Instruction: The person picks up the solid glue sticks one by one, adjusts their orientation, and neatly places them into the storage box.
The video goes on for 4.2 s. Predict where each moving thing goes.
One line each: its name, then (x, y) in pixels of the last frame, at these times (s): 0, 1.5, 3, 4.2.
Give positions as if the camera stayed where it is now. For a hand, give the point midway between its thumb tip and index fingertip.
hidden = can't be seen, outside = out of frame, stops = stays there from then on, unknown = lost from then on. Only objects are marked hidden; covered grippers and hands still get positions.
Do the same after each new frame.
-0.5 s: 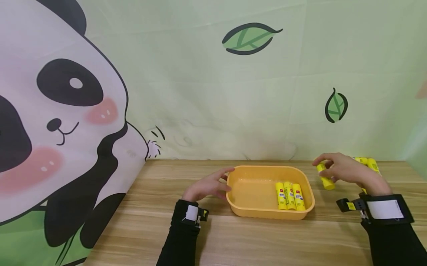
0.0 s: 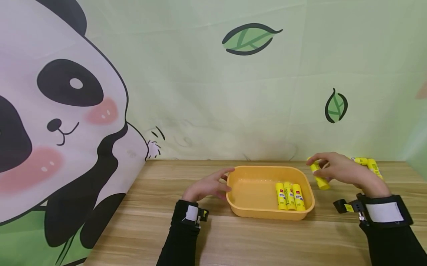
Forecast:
yellow glue stick: (320, 176) (285, 181) (278, 187) (274, 196)
right hand: (299, 166) (270, 175) (262, 181) (261, 191)

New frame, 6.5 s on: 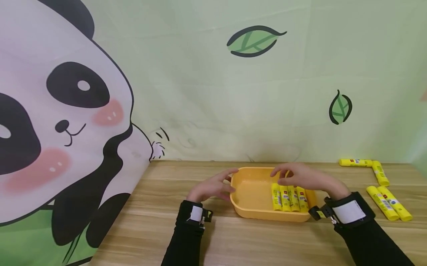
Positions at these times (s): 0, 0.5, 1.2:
right hand: (267, 177) (270, 176) (291, 171)

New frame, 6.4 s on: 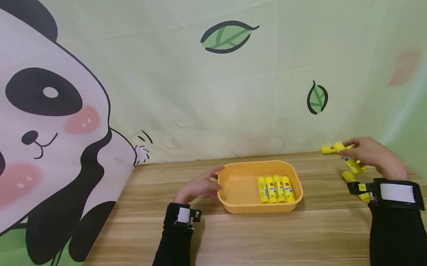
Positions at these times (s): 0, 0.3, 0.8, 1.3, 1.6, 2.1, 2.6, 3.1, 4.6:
yellow glue stick: (348, 158) (334, 157) (313, 158) (299, 164) (292, 166) (280, 172) (270, 177) (262, 179) (256, 188)
right hand: (329, 148) (316, 146) (294, 147) (281, 152) (274, 155) (264, 161) (254, 165) (248, 167) (248, 180)

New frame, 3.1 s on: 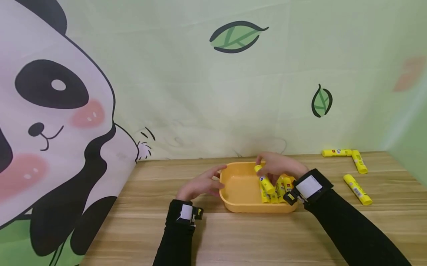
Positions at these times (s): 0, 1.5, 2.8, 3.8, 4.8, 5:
yellow glue stick: (264, 180) (257, 189) (252, 191) (251, 192) (244, 191) (244, 191)
right hand: (250, 168) (249, 180) (244, 184) (241, 188) (243, 174) (244, 171)

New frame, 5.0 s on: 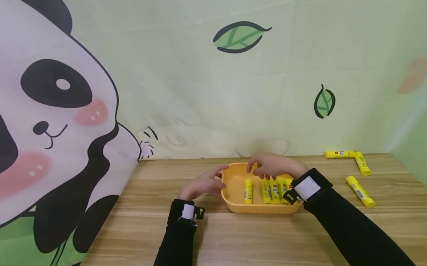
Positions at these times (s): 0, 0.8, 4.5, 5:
right hand: (246, 171) (259, 165) unknown

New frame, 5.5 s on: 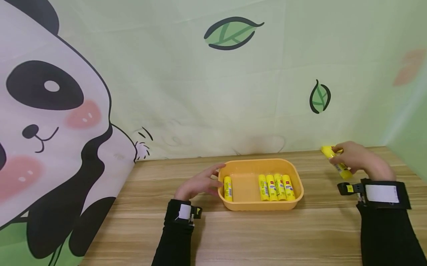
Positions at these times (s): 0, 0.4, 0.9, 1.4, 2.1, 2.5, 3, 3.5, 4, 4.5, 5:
yellow glue stick: (336, 162) (327, 162) (318, 162) (307, 162) (288, 167) (282, 169) (278, 170) (270, 173) (263, 174) (261, 180) (262, 184)
right hand: (320, 154) (311, 154) (301, 154) (290, 156) (272, 160) (267, 162) (262, 164) (255, 166) (249, 170) (248, 173) (248, 176)

